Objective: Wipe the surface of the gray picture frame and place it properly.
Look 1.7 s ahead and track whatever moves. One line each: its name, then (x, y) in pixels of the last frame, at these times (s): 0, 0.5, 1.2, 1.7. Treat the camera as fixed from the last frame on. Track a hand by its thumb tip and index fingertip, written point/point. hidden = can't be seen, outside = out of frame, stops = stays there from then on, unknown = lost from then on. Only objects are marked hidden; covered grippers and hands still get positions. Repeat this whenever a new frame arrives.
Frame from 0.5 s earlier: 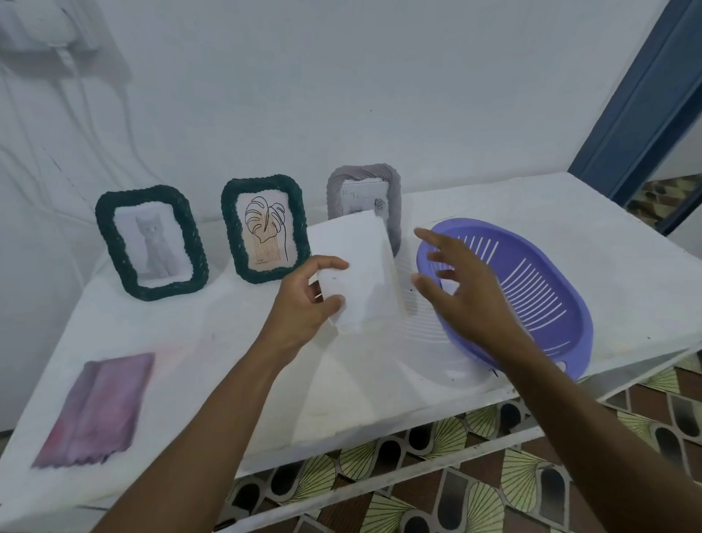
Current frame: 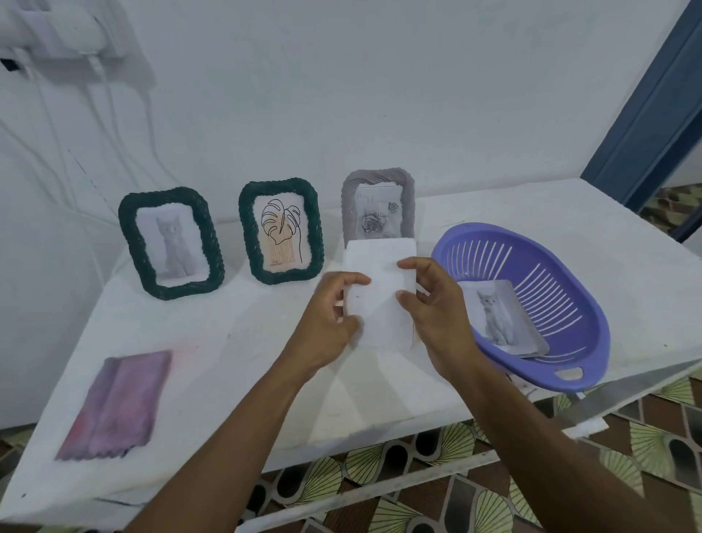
white paper cat photo: (380, 293) (373, 282) (463, 270) (496, 306)
left hand: (360, 321)/(371, 284) (368, 281)/(351, 227) (440, 277)/(449, 247) (451, 292)/(455, 277)
right hand: (398, 291)/(398, 266) (400, 269)/(406, 252) (485, 267)/(485, 242) (508, 294)/(496, 274)

